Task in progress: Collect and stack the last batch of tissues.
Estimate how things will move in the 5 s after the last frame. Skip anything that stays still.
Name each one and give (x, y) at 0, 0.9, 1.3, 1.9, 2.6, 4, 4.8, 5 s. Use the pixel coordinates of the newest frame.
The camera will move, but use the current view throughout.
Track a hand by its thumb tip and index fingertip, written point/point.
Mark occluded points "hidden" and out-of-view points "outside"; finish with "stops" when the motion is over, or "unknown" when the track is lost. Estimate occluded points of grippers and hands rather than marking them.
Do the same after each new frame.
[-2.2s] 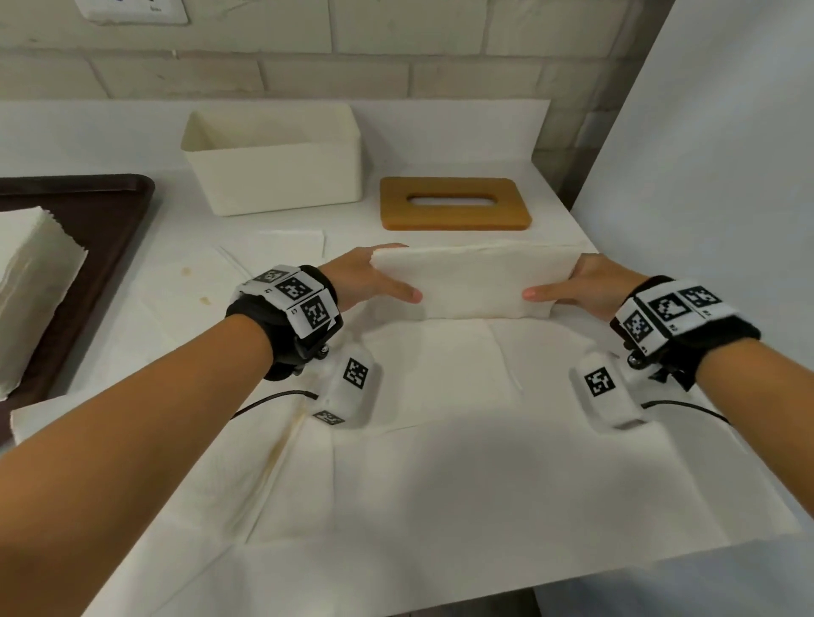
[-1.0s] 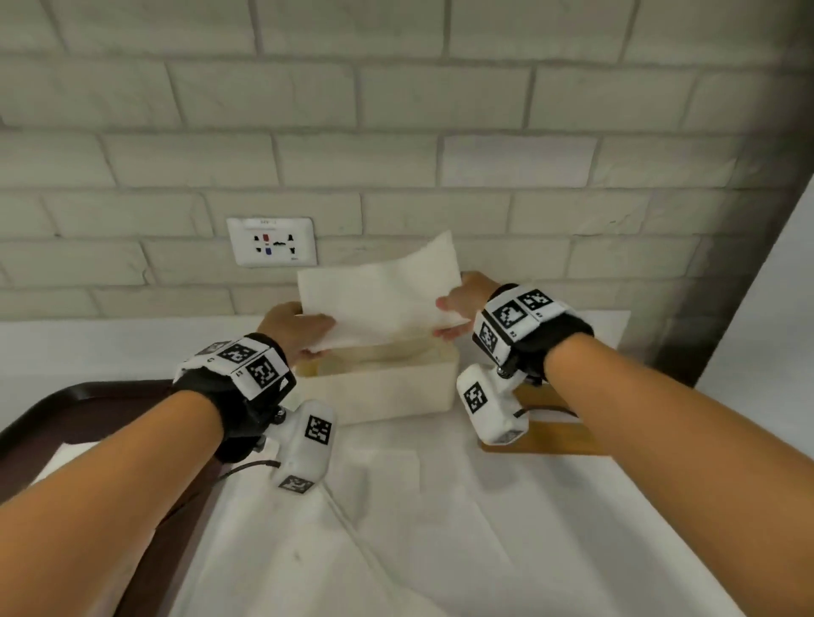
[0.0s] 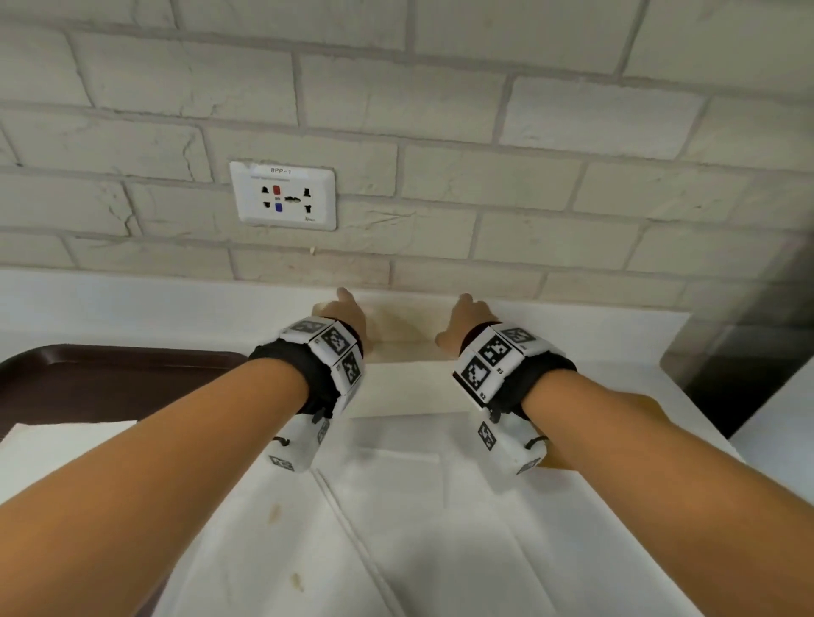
bunch of stained white tissues: (350, 560) (350, 560) (518, 450) (248, 555) (316, 545) (286, 611) (357, 566) (364, 500)
left hand: (361, 340)/(338, 290) outside outside outside outside outside outside outside
right hand: (446, 337)/(459, 313) outside outside outside (304, 571)/(329, 508) outside outside outside

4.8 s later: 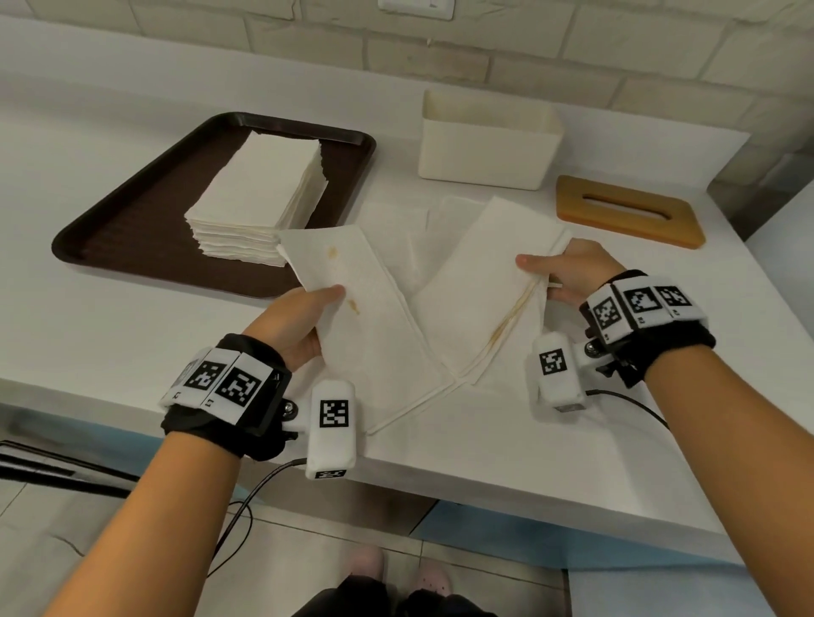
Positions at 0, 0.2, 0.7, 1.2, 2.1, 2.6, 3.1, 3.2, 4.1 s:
bunch of stained white tissues: (426, 312) (443, 261) (521, 224) (524, 245) (594, 231) (633, 207) (608, 348) (566, 372) (524, 390)
left hand: (344, 289)/(356, 291) (347, 239)/(354, 234) (484, 172)/(510, 188) (501, 187)/(507, 211) (540, 151)/(592, 180) (589, 183)/(608, 178) (507, 344)/(509, 318) (479, 377)/(480, 341) (463, 392)/(451, 342)
right hand: (515, 260)/(520, 257) (556, 195)/(550, 185) (548, 158)/(543, 144) (558, 197)/(547, 211) (624, 217)/(612, 217) (694, 280)/(665, 263) (669, 379)/(689, 355) (631, 390)/(648, 360) (584, 403)/(590, 375)

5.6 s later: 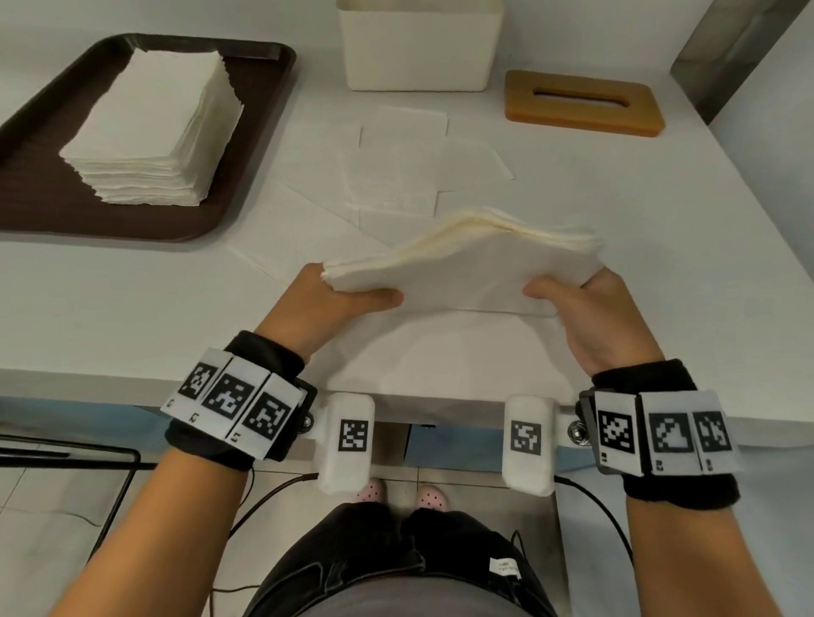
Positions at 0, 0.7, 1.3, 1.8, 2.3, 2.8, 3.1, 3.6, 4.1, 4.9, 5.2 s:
bunch of stained white tissues: (464, 265) (461, 266) (464, 283) (469, 280) (514, 217) (513, 199) (515, 167) (534, 188) (486, 294) (490, 285) (483, 289)
left hand: (412, 298)/(401, 258) (402, 292)/(402, 242) (411, 311)/(416, 275) (395, 292)/(392, 281) (543, 176)/(511, 119) (540, 166)/(514, 128) (530, 149)/(503, 94) (456, 244)/(449, 223) (425, 284)/(419, 236) (415, 295)/(408, 253) (414, 307)/(407, 275)
right hand: (521, 283)/(521, 252) (526, 278)/(544, 233) (513, 296)/(521, 252) (530, 274)/(561, 219) (508, 244)/(532, 206) (491, 211)/(506, 153) (505, 174)/(533, 117) (613, 167)/(632, 135) (556, 314)/(581, 275) (551, 307)/(555, 275) (538, 322)/(549, 290)

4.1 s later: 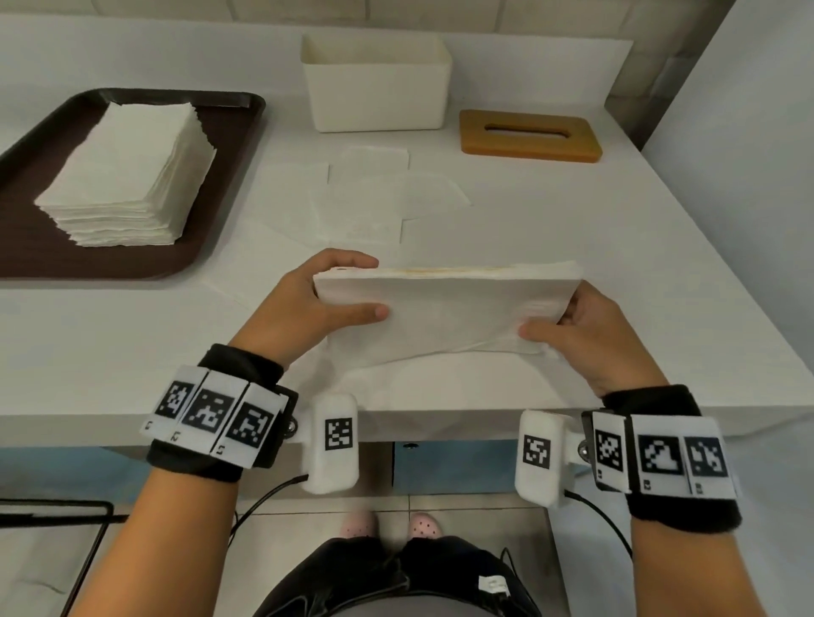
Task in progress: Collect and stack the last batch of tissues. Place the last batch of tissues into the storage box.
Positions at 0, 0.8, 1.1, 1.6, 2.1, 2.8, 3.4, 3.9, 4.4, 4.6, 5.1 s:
bunch of stained white tissues: (448, 309) (452, 301) (446, 305) (452, 324) (457, 327) (440, 29) outside hidden hidden hidden hidden
left hand: (390, 303)/(382, 260) (383, 314)/(375, 277) (384, 326)/(376, 297) (397, 344)/(396, 302) (399, 352)/(405, 308) (371, 26)/(370, 6) outside unknown
right hand: (514, 323)/(530, 287) (510, 317)/(510, 288) (499, 333)/(506, 302) (514, 347)/(505, 300) (526, 380)/(505, 317) outside outside unknown

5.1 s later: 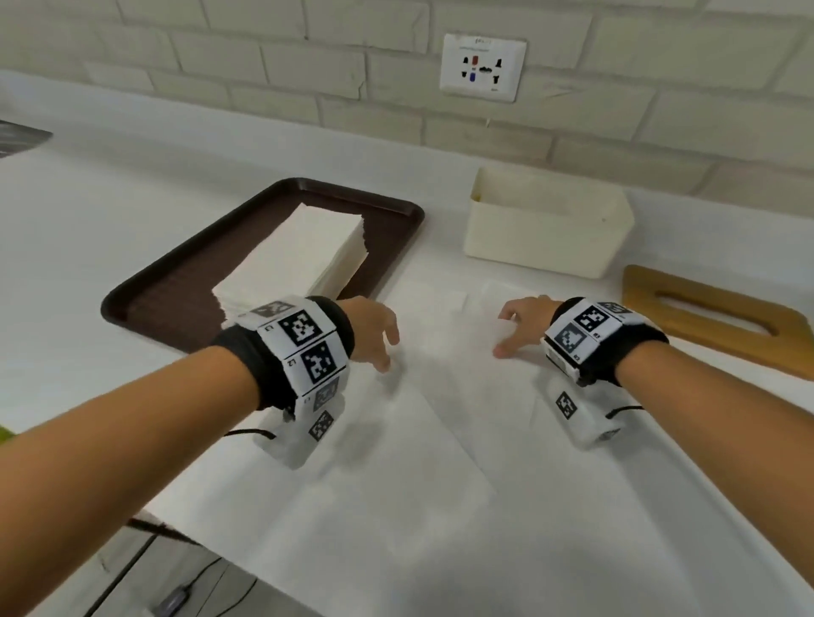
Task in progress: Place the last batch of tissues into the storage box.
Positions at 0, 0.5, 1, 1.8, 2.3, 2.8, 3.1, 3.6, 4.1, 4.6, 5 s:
thin bunch of white tissues: (432, 369) (569, 328) (462, 381) (548, 282) (456, 315) (403, 381) (421, 365) (544, 442) outside outside outside
left hand: (396, 363)/(394, 337) (393, 407)/(357, 370) (390, 404)/(374, 360) (417, 298)/(427, 291) (407, 271)/(410, 257) (389, 315)/(382, 305) (401, 328)/(378, 271) (494, 379)/(494, 352) (459, 540)/(457, 527) (470, 577)/(469, 513) (454, 537)/(460, 492)
right hand: (489, 352)/(500, 326) (574, 302)/(571, 303) (537, 344)/(563, 347) (559, 268)/(591, 270) (469, 315)/(476, 319) (422, 356)/(440, 352) (438, 357)/(458, 334) (602, 422)/(602, 386) outside/(730, 600) outside/(648, 583) (623, 587)/(638, 566)

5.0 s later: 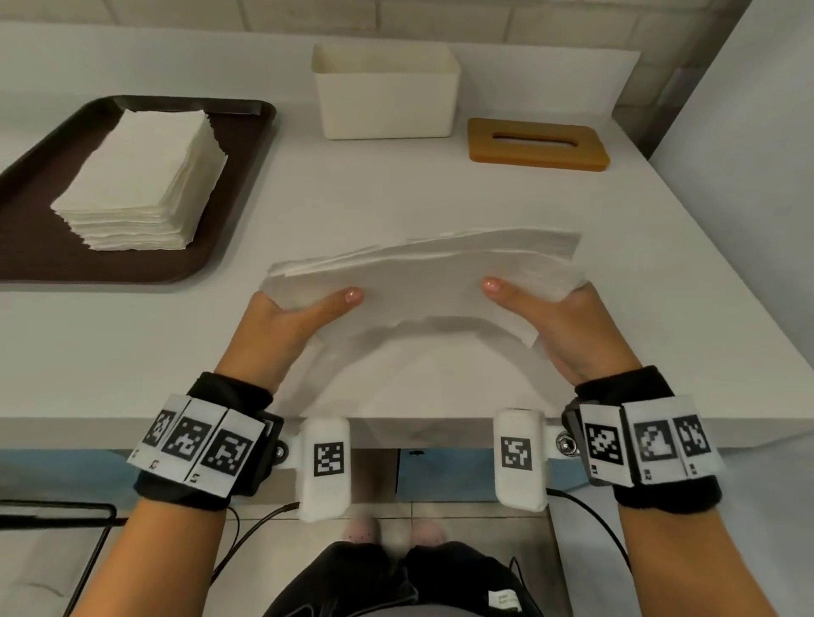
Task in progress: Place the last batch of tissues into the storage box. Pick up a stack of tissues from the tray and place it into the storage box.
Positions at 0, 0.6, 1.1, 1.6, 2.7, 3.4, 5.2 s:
thin bunch of white tissues: (426, 282) (431, 313) (434, 325) (444, 323) (431, 363) (414, 7) hidden
left hand: (360, 293)/(357, 267) (376, 318)/(371, 285) (388, 344)/(380, 303) (394, 350)/(390, 312) (373, 373)/(373, 349) (356, 2)/outside (304, 10)/(287, 27)
right hand: (483, 287)/(488, 268) (494, 339)/(486, 282) (501, 354)/(497, 303) (500, 374)/(492, 318) (499, 380)/(491, 345) (477, 0)/outside (390, 29)/(399, 20)

